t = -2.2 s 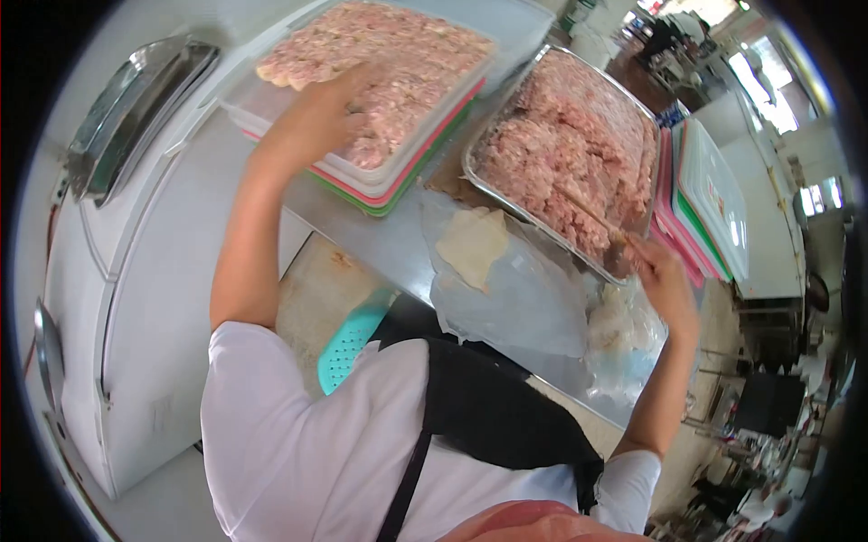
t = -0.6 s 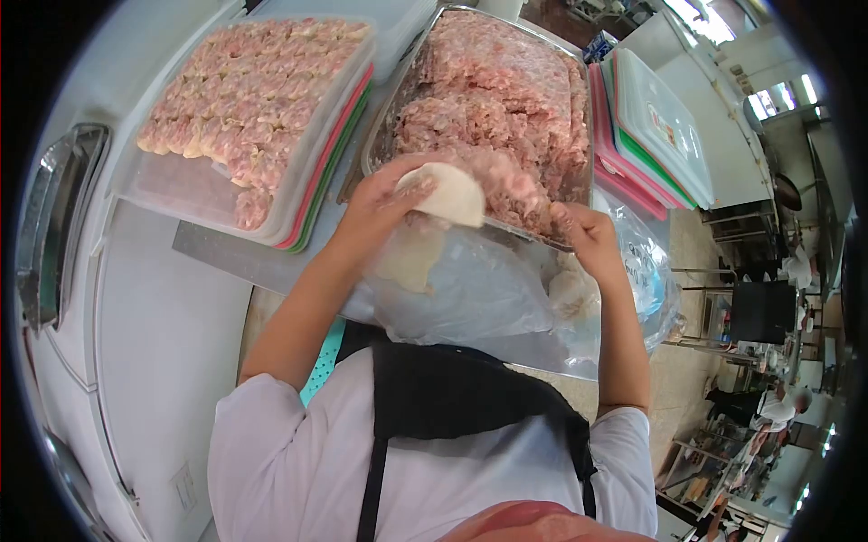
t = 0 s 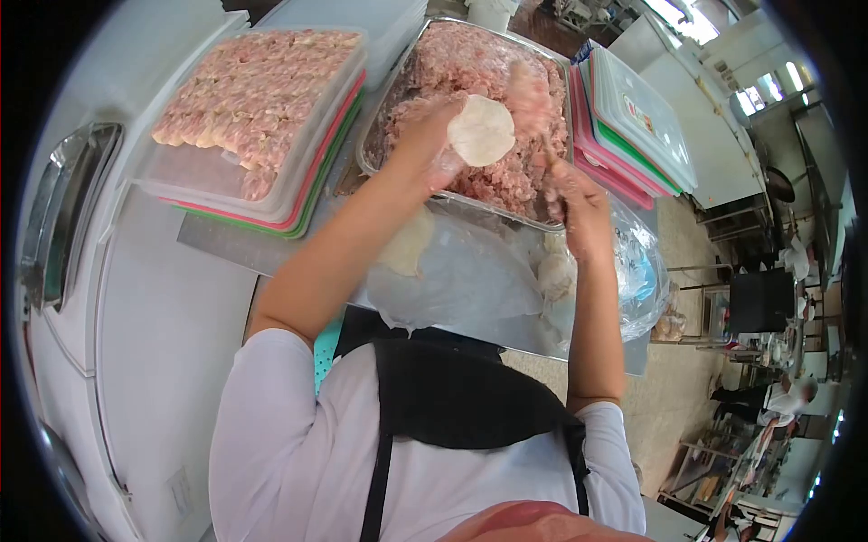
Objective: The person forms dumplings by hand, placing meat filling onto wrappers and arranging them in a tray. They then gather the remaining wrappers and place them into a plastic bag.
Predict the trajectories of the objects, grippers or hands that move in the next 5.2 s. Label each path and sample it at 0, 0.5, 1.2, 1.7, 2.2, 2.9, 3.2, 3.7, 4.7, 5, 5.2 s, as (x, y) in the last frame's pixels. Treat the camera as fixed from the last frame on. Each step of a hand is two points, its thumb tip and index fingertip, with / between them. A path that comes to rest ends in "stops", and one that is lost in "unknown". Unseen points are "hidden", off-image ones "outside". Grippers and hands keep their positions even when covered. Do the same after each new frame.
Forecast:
flat filling spatula: (540, 129) (502, 147) (508, 156) (505, 160) (506, 166) (507, 169) (514, 183) (522, 165) (524, 174) (517, 213) (527, 185)
round dumpling wrapper: (480, 131) (438, 117) (452, 124) (450, 134) (453, 138) (456, 149) (454, 151) (432, 136) (269, 166) (235, 177) (235, 177)
left hand: (462, 99)/(483, 101) (393, 78)/(446, 82) (472, 155)/(484, 116) (475, 158)/(458, 138) (458, 172)/(479, 131) (478, 178)/(478, 150) (475, 189)/(474, 154) (449, 181)/(449, 122) (227, 161)/(230, 100) (430, 241)/(443, 222) (406, 241)/(418, 220)
right hand: (558, 164)/(537, 164) (549, 187)/(548, 166) (539, 192)/(530, 188) (539, 188)/(544, 169) (542, 197)/(536, 179) (552, 205)/(547, 188) (558, 211)/(563, 188) (571, 216)/(570, 195) (572, 190)/(574, 185) (541, 216)/(550, 219) (552, 192)/(565, 198)

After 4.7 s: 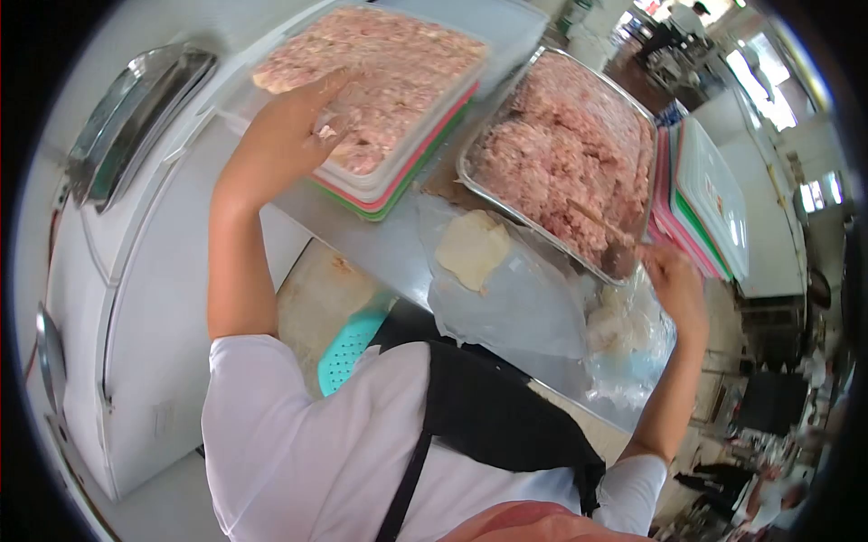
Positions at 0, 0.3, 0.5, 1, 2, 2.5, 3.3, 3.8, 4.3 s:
flat filling spatula: (606, 226) (590, 260) (606, 237) (595, 250) (612, 171) (604, 189) (584, 212) (601, 230) (597, 202)
round dumpling wrapper: (379, 145) (337, 144) stops
round dumpling wrapper: hidden hidden (493, 249) (502, 240) (589, 166) (541, 144) (562, 184) (553, 161) (551, 168)
left hand: (341, 126)/(361, 68) (510, 265)/(526, 250) (482, 257)/(498, 240) (497, 231)/(505, 221) (566, 117)/(593, 122) (511, 93)/(556, 117) (568, 213)/(586, 183) (553, 190)/(563, 153) (554, 193)/(559, 158)
right hand: (646, 254)/(647, 250) (611, 270)/(617, 275) (626, 250)/(635, 258) (616, 257)/(624, 263) (626, 204)/(611, 199) (631, 237)/(634, 210) (614, 256)/(613, 239) (630, 255)/(635, 243) (633, 245)/(635, 226)

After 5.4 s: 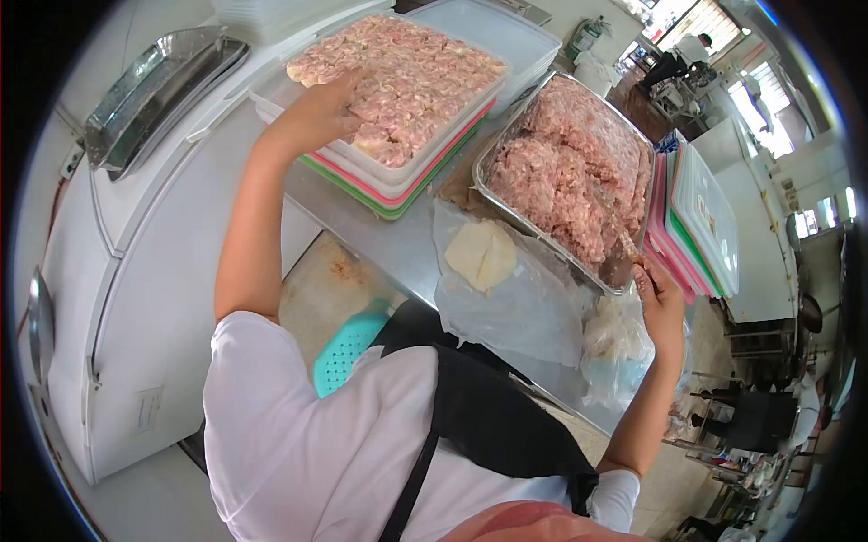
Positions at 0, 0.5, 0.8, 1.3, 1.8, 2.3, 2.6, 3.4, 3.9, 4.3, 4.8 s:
flat filling spatula: (624, 241) (619, 253) (601, 275) (617, 271) (594, 254) (611, 258) (603, 265) (616, 213) (636, 213) (626, 206) (594, 195)
round dumpling wrapper: (353, 111) (366, 113) (374, 115) stops
round dumpling wrapper: hidden hidden hidden (509, 254) (519, 220) (530, 215) (544, 213) (578, 213) (582, 203) (574, 185) (531, 160)
left hand: (358, 124)/(373, 70) (367, 103)/(381, 58) (507, 262)/(528, 247) (517, 262)/(518, 249) (513, 211)/(519, 212) (526, 201)/(530, 198) (529, 202)/(537, 200) (563, 183)/(570, 185) (583, 186)/(588, 177) (561, 157)/(578, 156) (509, 112)/(547, 134)
right hand: (636, 271)/(637, 258) (651, 273)/(655, 269) (623, 284)/(638, 294) (636, 276)/(646, 283) (607, 259)/(618, 266) (623, 262)/(629, 263) (615, 267)/(607, 272) (600, 232)/(593, 236) (633, 235)/(615, 248) (629, 227)/(607, 228) (613, 236)/(616, 219)

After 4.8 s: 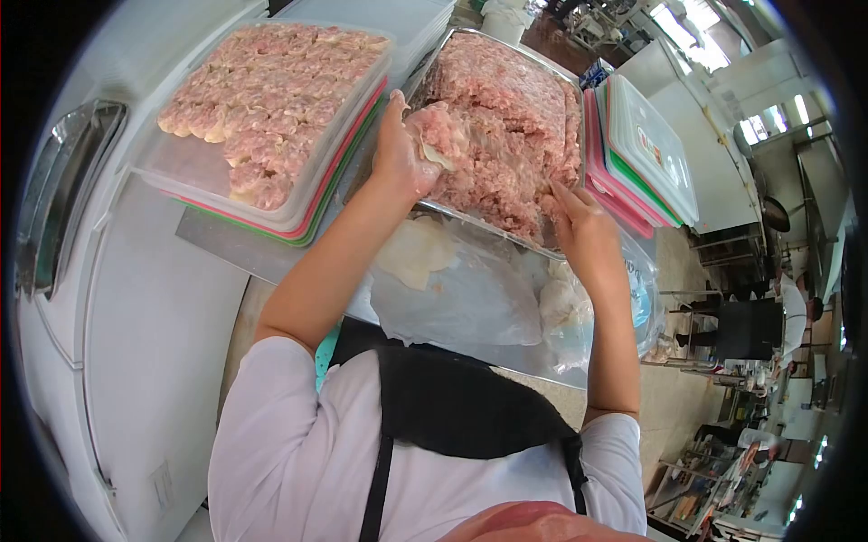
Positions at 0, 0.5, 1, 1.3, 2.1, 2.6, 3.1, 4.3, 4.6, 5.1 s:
flat filling spatula: (515, 163) (536, 167) (523, 184) (528, 163) (527, 164) (546, 175) (526, 190) (522, 171) (518, 168) (515, 163)
round dumpling wrapper: (435, 140) (443, 138) (474, 156) (460, 143) (459, 141) (470, 147) (483, 166) (214, 170) (225, 177) (225, 177)
left hand: (397, 93)/(448, 105) (427, 88)/(464, 100) (479, 185)/(477, 148) (484, 168)/(474, 156) (480, 170)/(474, 139) (489, 179)/(494, 134) (490, 200)/(498, 152) (218, 174)/(217, 114) (205, 168)/(217, 122) (207, 151)/(215, 118)
right hand: (547, 205)/(547, 183) (569, 199)/(564, 184) (558, 229)/(554, 213) (562, 203)/(563, 185) (567, 205)/(567, 185) (583, 220)/(581, 204) (577, 236)/(583, 215) (533, 197)/(528, 188) (532, 198)/(527, 189) (535, 205)/(530, 197)

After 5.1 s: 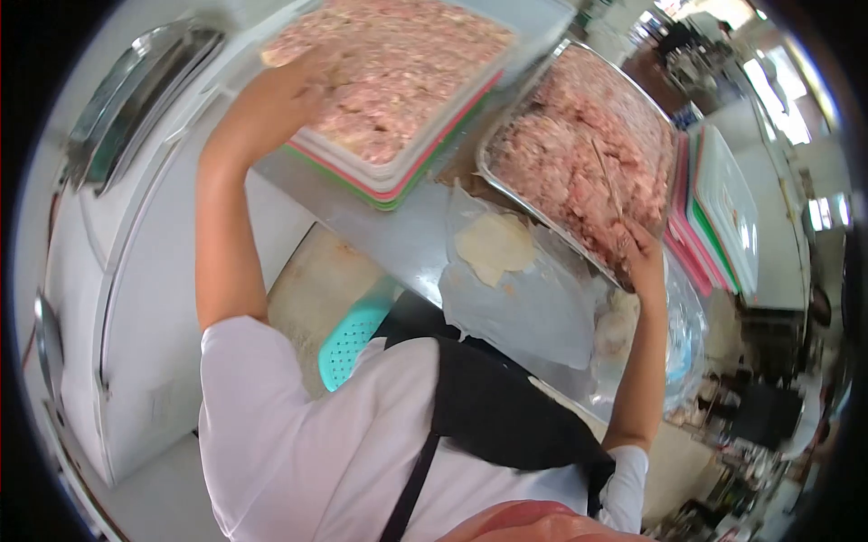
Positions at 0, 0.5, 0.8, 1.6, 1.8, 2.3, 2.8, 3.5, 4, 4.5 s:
flat filling spatula: (609, 187) (609, 264) (607, 256) (646, 187) (620, 200) (605, 192) (604, 207) (636, 224) (612, 195) (618, 208)
round dumpling wrapper: hidden (519, 246) (526, 236) (607, 176) (570, 150) (564, 161) (566, 165) (569, 162) (564, 158) (592, 186)
left hand: (317, 89)/(330, 60) (507, 259)/(516, 247) (516, 244)/(515, 240) (591, 135)/(618, 143) (544, 104)/(584, 115) (568, 95)/(590, 115) (581, 207)/(606, 168) (583, 203)/(590, 164) (581, 189)/(571, 154) (596, 230)/(609, 183)
right hand: (619, 234)/(615, 224) (624, 283)/(639, 287) (631, 269)/(638, 274) (654, 228)/(637, 221) (643, 247)/(643, 231) (629, 245)/(634, 220) (628, 264)/(625, 248) (651, 255)/(654, 243) (639, 244)/(640, 226) (639, 270)/(639, 253)

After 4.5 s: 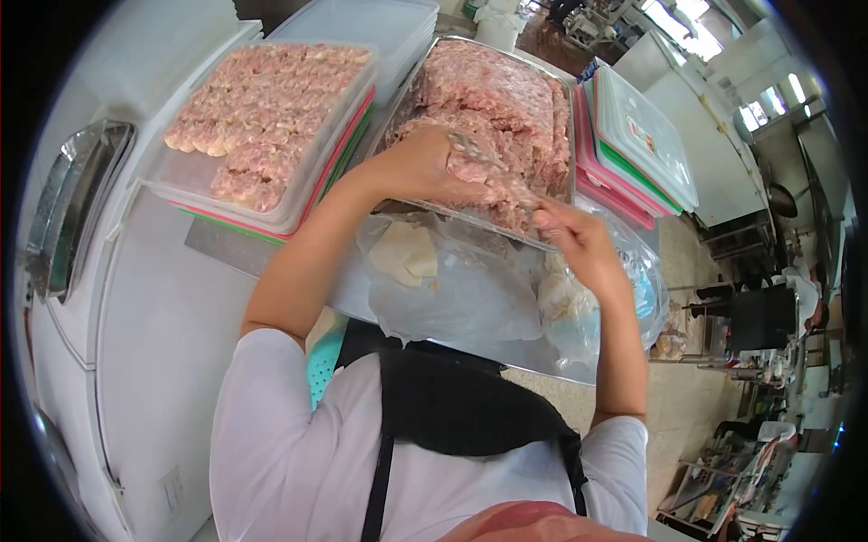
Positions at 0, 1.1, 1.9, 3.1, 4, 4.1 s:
flat filling spatula: (502, 173) (518, 145) (507, 171) (514, 226) (522, 220) (539, 198)
round dumpling wrapper: (468, 163) (183, 149) hidden (224, 155) stops
round dumpling wrapper: hidden hidden hidden (422, 245) (426, 212) (445, 187)
left hand: (477, 201)/(482, 153) (193, 174)/(181, 134) (217, 164)/(217, 101) (414, 255)/(418, 245) (439, 195)/(416, 197) (447, 179)/(433, 183)
right hand: (542, 223)/(539, 207) (534, 183)/(530, 178) (515, 194)/(512, 184) (536, 234)/(551, 233) (542, 222)/(540, 231) (553, 209)/(544, 220)

